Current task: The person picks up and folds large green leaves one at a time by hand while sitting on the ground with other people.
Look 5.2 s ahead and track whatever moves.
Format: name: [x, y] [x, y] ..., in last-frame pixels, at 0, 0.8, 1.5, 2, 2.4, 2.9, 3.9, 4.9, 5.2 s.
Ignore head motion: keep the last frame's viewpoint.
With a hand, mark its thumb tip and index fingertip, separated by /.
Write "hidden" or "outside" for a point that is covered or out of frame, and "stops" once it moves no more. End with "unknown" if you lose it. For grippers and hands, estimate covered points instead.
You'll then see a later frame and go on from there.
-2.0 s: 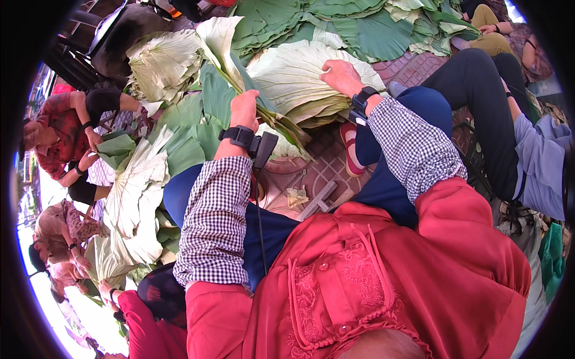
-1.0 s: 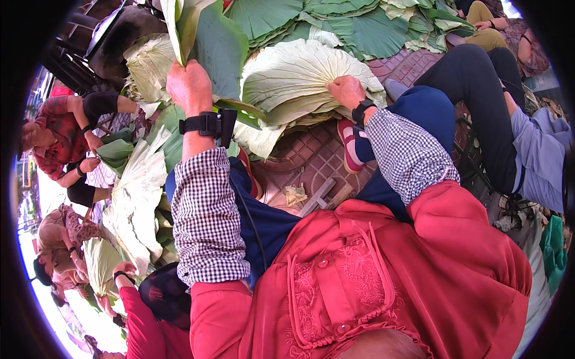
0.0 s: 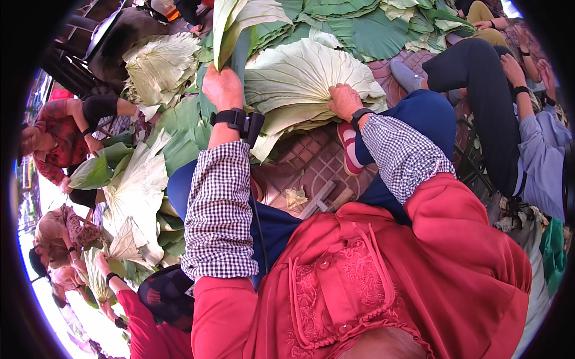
bunch of folded lotus leaves: [234, 40] [277, 40] [258, 53] [265, 55] [273, 58] [246, 71] [262, 70] [263, 56] [254, 71]
pale lotus leaf: [305, 76] [325, 76] [315, 81] [281, 57] hidden hidden hidden hidden hidden
pale lotus leaf: hidden hidden hidden [346, 75] [346, 75] [321, 81] [285, 67] hidden hidden
pale lotus leaf: hidden hidden hidden hidden hidden hidden hidden [339, 74] [327, 77]
left hand: [226, 68]/[225, 63] [257, 73]/[258, 69] [257, 84]/[256, 79] [268, 74]/[271, 74] [279, 80]/[277, 84] [258, 81]/[257, 85] [272, 83]/[268, 89] [286, 81]/[279, 89] [267, 84]/[263, 89]
right hand: [335, 100]/[335, 94] [318, 112]/[319, 108] [360, 88]/[372, 87] [300, 83]/[295, 56] [286, 99]/[282, 83] [344, 95]/[351, 99] [297, 94]/[294, 85] [293, 108]/[284, 87] [329, 80]/[332, 77]

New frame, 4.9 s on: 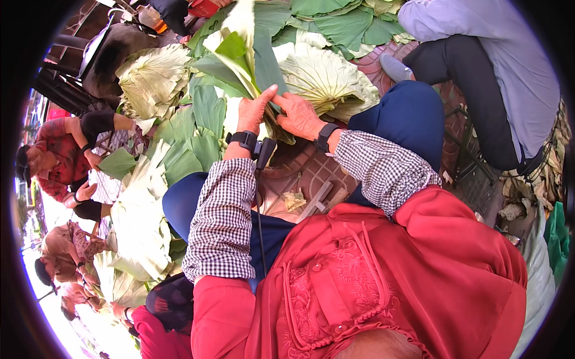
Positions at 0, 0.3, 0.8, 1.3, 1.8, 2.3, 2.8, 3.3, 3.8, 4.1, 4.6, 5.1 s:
bunch of folded lotus leaves: [247, 67] [240, 82] [236, 84] [237, 75] [243, 82] [243, 81] [237, 74] [246, 77] [245, 77] [235, 82] [244, 80] [235, 83]
pale lotus leaf: [322, 76] [311, 81] [307, 84] [238, 63] hidden hidden hidden hidden hidden hidden hidden hidden
pale lotus leaf: hidden hidden hidden [318, 78] [310, 78] [313, 79] [234, 59] hidden hidden hidden hidden hidden
pale lotus leaf: hidden hidden hidden hidden hidden hidden [319, 76] [324, 77] [315, 74] [279, 42] hidden hidden
pale lotus leaf: hidden hidden hidden hidden hidden hidden hidden hidden hidden [326, 79] [314, 76] [292, 71]
left hand: [271, 89]/[265, 97] [254, 94]/[251, 98] [253, 94]/[251, 98] [254, 91]/[257, 96] [255, 93]/[253, 99] [256, 93]/[254, 100] [264, 88]/[259, 96] [261, 88]/[254, 96] [257, 90]/[252, 99] [258, 91]/[256, 99] [253, 98]/[247, 104] [250, 98]/[245, 104]
right hand: [281, 115]/[271, 95] [313, 84]/[317, 80] [334, 89]/[337, 82] [269, 114]/[262, 98] [315, 79]/[320, 75] [325, 82]/[337, 77] [278, 115]/[266, 103] [343, 92]/[352, 94] [328, 84]/[333, 78] [285, 102]/[278, 88] [316, 87]/[323, 85] [294, 94]/[292, 84]

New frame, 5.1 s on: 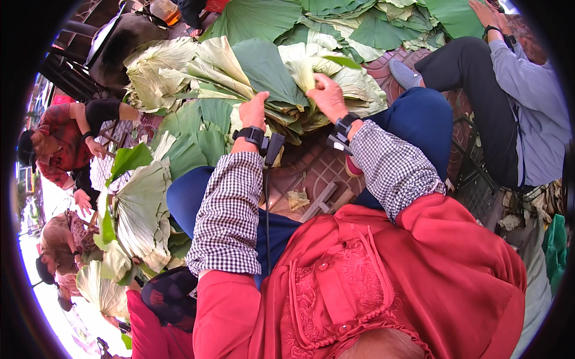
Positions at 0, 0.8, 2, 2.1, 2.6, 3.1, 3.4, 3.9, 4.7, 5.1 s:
bunch of folded lotus leaves: [252, 77] [260, 79] [171, 155] stops
bunch of folded lotus leaves: hidden hidden hidden hidden hidden hidden hidden [291, 84] [292, 83] [301, 77]
pale lotus leaf: [310, 70] [277, 71] hidden hidden hidden hidden hidden hidden hidden hidden
left hand: [265, 93]/[260, 98] [270, 99]/[265, 101] [155, 184]/[168, 185] [150, 180]/[163, 178] [206, 63]/[215, 65] [221, 61]/[231, 61] [223, 54]/[232, 55] [215, 55]/[221, 54] [237, 56]/[243, 58] [254, 61]/[258, 62]
right hand: [309, 93]/[308, 83] [290, 118]/[284, 113] [332, 61]/[325, 60] [334, 59]/[327, 58] [342, 62]/[341, 61] [312, 81]/[314, 67] [308, 83]/[315, 72] [313, 111]/[313, 97] [320, 88]/[321, 89] [315, 97]/[317, 88]

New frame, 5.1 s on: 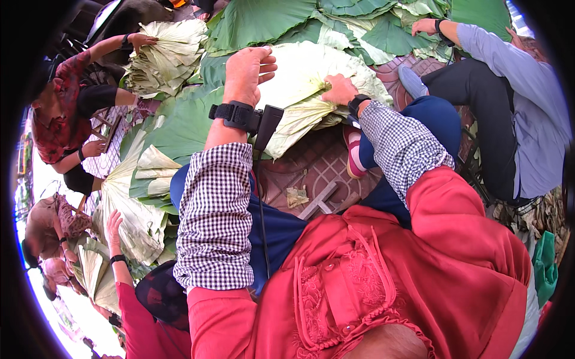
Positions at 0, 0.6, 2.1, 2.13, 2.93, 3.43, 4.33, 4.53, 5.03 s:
bunch of folded lotus leaves: [305, 72] [292, 74] [300, 73] [298, 73] [265, 81] [251, 73] [251, 73] [244, 72] [254, 67]
pale lotus leaf: hidden hidden hidden hidden hidden hidden [311, 83] [306, 82] [245, 48]
left hand: [261, 50]/[265, 51] [272, 53]/[271, 58] [283, 73]/[280, 77] [285, 74]/[282, 78] [266, 77]/[265, 80] [251, 81]/[245, 76] [258, 76]/[255, 77] [254, 78]/[252, 79] [282, 73]/[264, 81]
right hand: [318, 94]/[321, 84] [314, 82]/[312, 77] [316, 96]/[316, 88] [316, 94]/[316, 88] [304, 87]/[302, 80] [327, 81]/[331, 80] [329, 92]/[341, 85] [320, 93]/[329, 80] [280, 111]/[269, 96]

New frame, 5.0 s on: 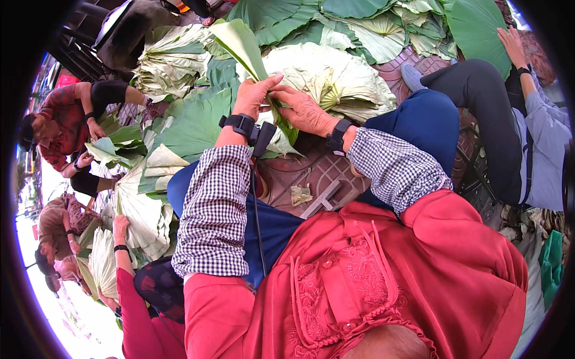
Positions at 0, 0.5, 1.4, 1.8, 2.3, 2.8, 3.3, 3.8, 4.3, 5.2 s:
bunch of folded lotus leaves: [256, 70] [242, 73] [244, 66] [246, 71] [248, 72] [247, 76] [235, 70] [239, 74] [240, 66] [253, 68]
pale lotus leaf: hidden hidden hidden [314, 75] [310, 79] [302, 84] [276, 60] [299, 64] [269, 54] hidden
pale lotus leaf: hidden hidden hidden hidden hidden hidden hidden hidden [331, 72] [321, 81]
left hand: [282, 75]/[267, 83] [255, 85]/[252, 86] [259, 84]/[256, 85] [255, 86]/[246, 91] [254, 87]/[250, 87] [256, 91]/[253, 88] [254, 84]/[250, 84] [252, 85]/[247, 85] [260, 79]/[257, 78] [266, 78]/[263, 78]
right hand: [282, 111]/[271, 97] [316, 100]/[313, 98] [283, 106]/[279, 91] [271, 122]/[265, 111] [331, 79]/[337, 77] [328, 84]/[329, 79] [294, 64]/[290, 51] [325, 69]/[328, 66] [286, 86]/[278, 74] [342, 85]/[350, 86]

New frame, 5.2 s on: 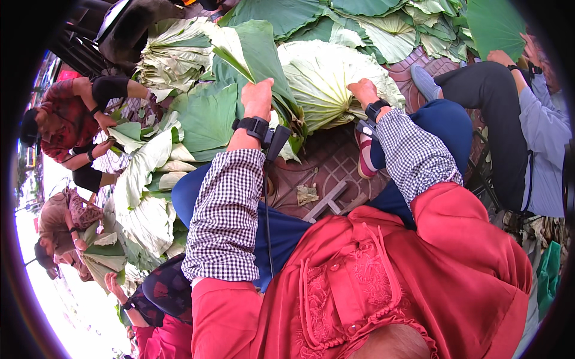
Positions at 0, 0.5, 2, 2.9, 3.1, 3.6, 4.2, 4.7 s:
bunch of folded lotus leaves: [256, 67] [247, 73] [250, 73] [254, 69] [247, 71] [237, 83] [251, 69] [251, 71]
pale lotus leaf: [325, 81] [298, 86] hidden hidden hidden hidden hidden hidden
pale lotus leaf: hidden hidden hidden [323, 72] [323, 72] [312, 79] [322, 68] [260, 60]
left hand: [269, 78]/[266, 78] [263, 84]/[260, 85] [264, 86]/[259, 84] [268, 86]/[264, 89] [263, 88]/[257, 91] [254, 97]/[248, 99] [267, 86]/[261, 90] [266, 89]/[265, 89]
right hand: [347, 85]/[354, 86] [308, 90]/[309, 79] [331, 78]/[332, 74] [341, 78]/[336, 77] [352, 90]/[348, 90] [351, 94]/[351, 97] [361, 70]/[365, 62] [278, 97]/[272, 87]

